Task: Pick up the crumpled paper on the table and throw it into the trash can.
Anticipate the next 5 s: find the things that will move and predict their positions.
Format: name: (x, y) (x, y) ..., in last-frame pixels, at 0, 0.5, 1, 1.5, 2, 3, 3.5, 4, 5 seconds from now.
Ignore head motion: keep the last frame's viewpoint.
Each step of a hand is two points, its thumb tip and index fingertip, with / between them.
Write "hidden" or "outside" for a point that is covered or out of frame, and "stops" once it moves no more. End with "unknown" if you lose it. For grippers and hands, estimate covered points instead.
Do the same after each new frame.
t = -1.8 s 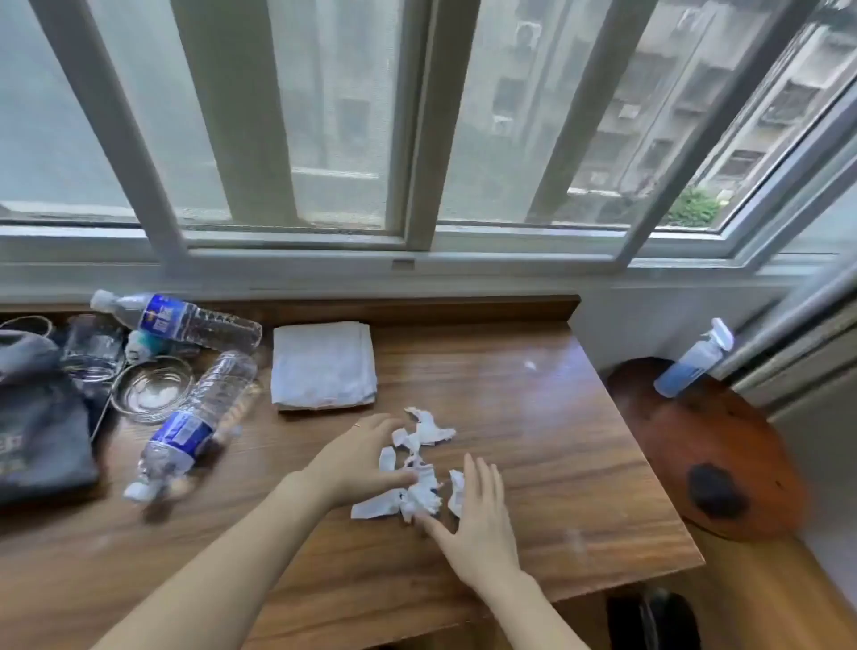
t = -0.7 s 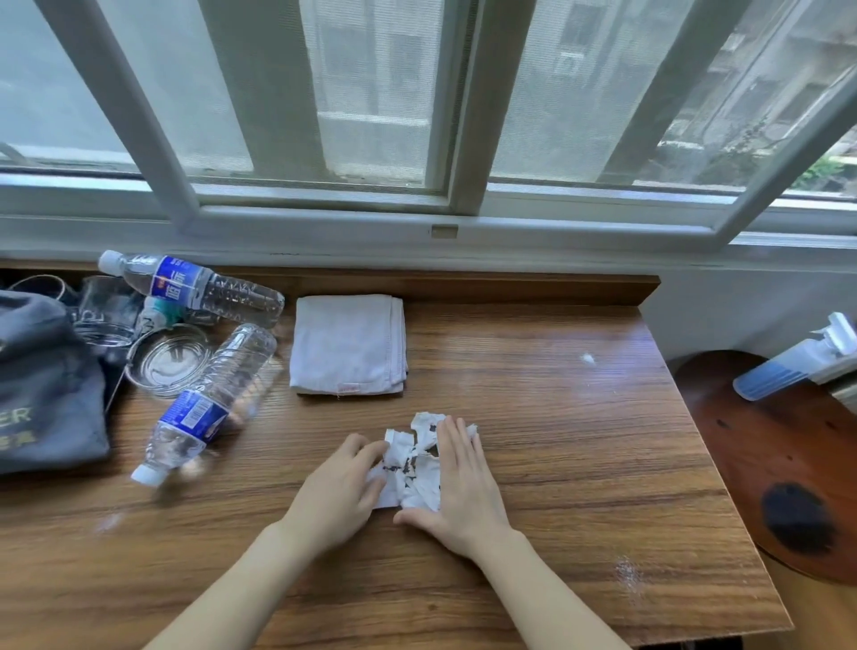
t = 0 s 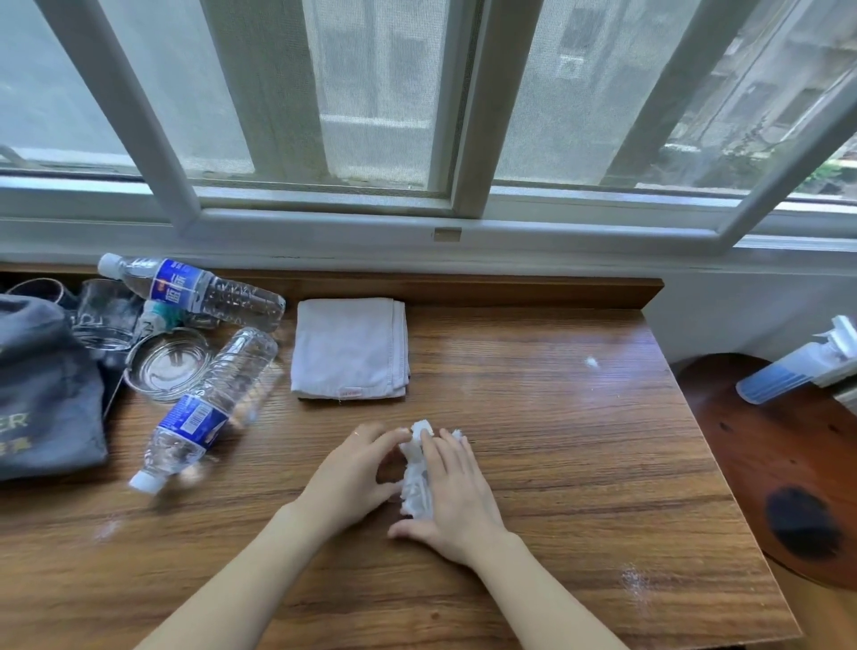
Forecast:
white crumpled paper scraps: (418, 472) (413, 479) (417, 484) (429, 478) (523, 468) outside outside (737, 635) hidden
left hand: (397, 491)/(408, 441) (394, 496)/(410, 474) (416, 490)/(422, 493) (423, 500)/(412, 434) (513, 518)/(505, 439) outside outside (758, 638)/(756, 621) (852, 641)/(827, 605)
right hand: (387, 531)/(423, 422) (388, 502)/(409, 452) (391, 498)/(410, 450) (414, 470)/(428, 469) (502, 460)/(517, 458) outside outside (731, 629)/(729, 641) (826, 614)/(822, 611)

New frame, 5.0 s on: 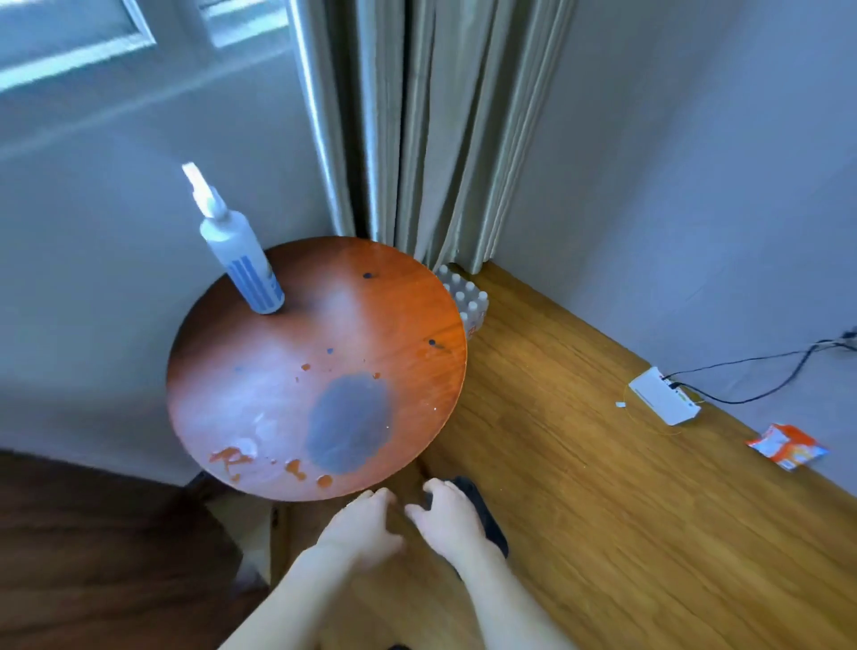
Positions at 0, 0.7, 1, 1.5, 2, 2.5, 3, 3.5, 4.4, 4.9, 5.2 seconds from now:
left hand: (404, 537)/(396, 497) outside unknown
right hand: (407, 501)/(423, 484) outside unknown

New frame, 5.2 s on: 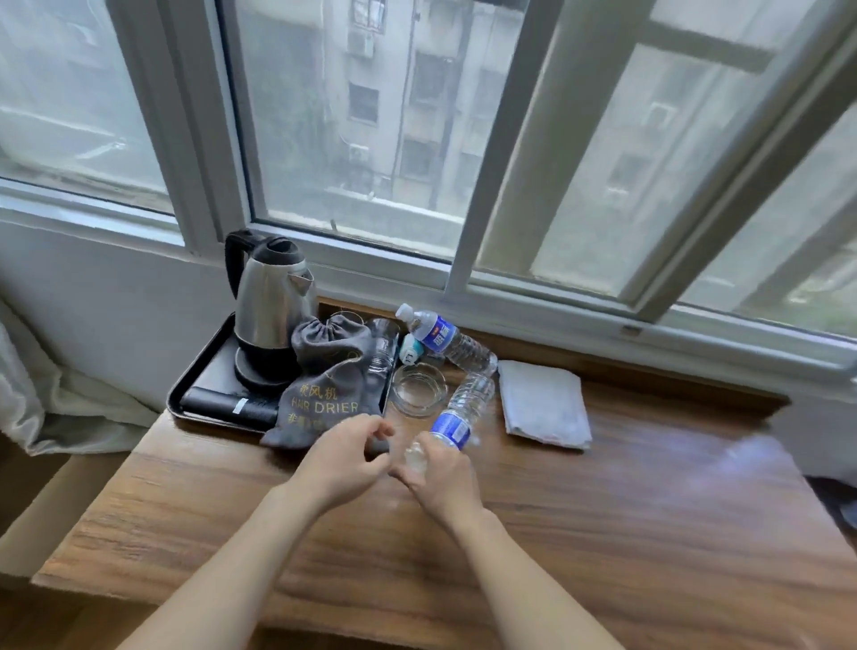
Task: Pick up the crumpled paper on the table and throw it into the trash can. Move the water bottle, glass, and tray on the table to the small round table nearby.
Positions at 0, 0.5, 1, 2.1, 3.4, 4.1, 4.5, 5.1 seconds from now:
white crumpled paper scraps: (435, 486) (655, 521) (839, 583) outside outside hidden hidden hidden
left hand: (387, 456)/(393, 437) (660, 521)/(659, 490) outside/(842, 553) outside outside outside outside outside
right hand: (388, 463)/(415, 454) (638, 516)/(656, 523) (832, 584)/(844, 583) outside outside outside outside outside

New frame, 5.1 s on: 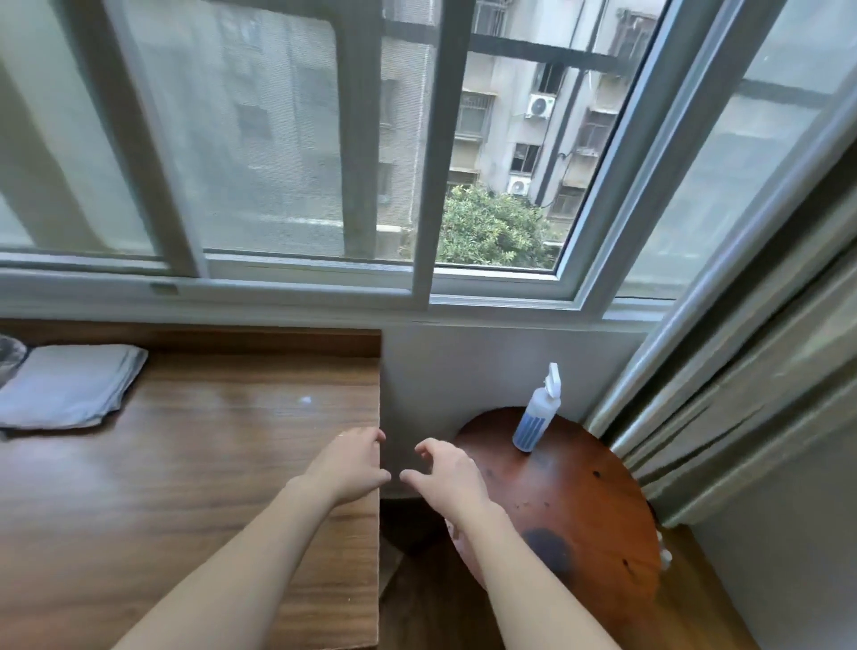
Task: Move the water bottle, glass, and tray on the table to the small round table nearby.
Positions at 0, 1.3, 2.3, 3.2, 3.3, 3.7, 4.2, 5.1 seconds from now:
left hand: (391, 473)/(385, 436) outside outside outside outside outside outside outside
right hand: (402, 471)/(415, 450) outside outside outside outside outside outside outside

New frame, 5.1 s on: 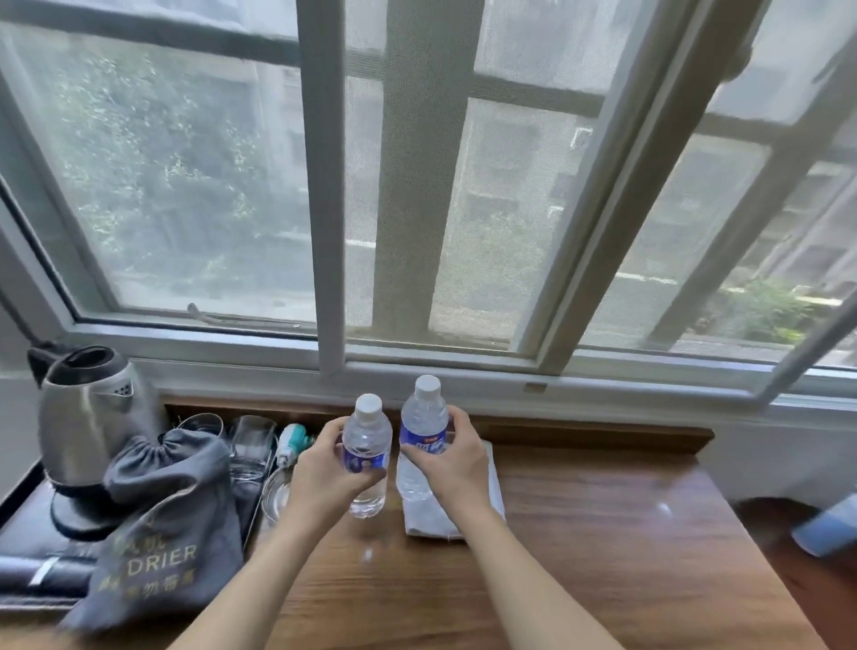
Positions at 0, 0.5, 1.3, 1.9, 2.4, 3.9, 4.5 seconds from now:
clear water bottle with blue label: (366, 456) (514, 470) outside outside outside outside outside
clear water bottle with blue label: (422, 436) (570, 500) outside outside outside outside outside
left hand: (385, 477)/(364, 429) (537, 505)/(519, 438) outside outside outside outside outside
right hand: (403, 449)/(434, 413) (545, 501)/(592, 474) outside outside outside outside outside

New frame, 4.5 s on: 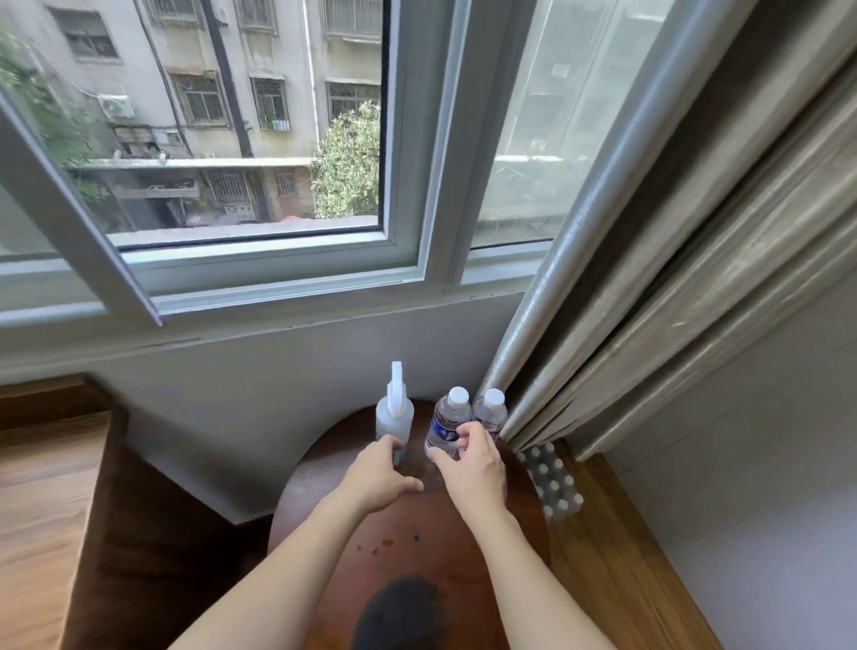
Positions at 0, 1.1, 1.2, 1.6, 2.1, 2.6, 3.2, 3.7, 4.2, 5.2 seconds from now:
left hand: (423, 484)/(401, 443) outside outside outside unknown
right hand: (432, 449)/(455, 434) outside outside outside unknown

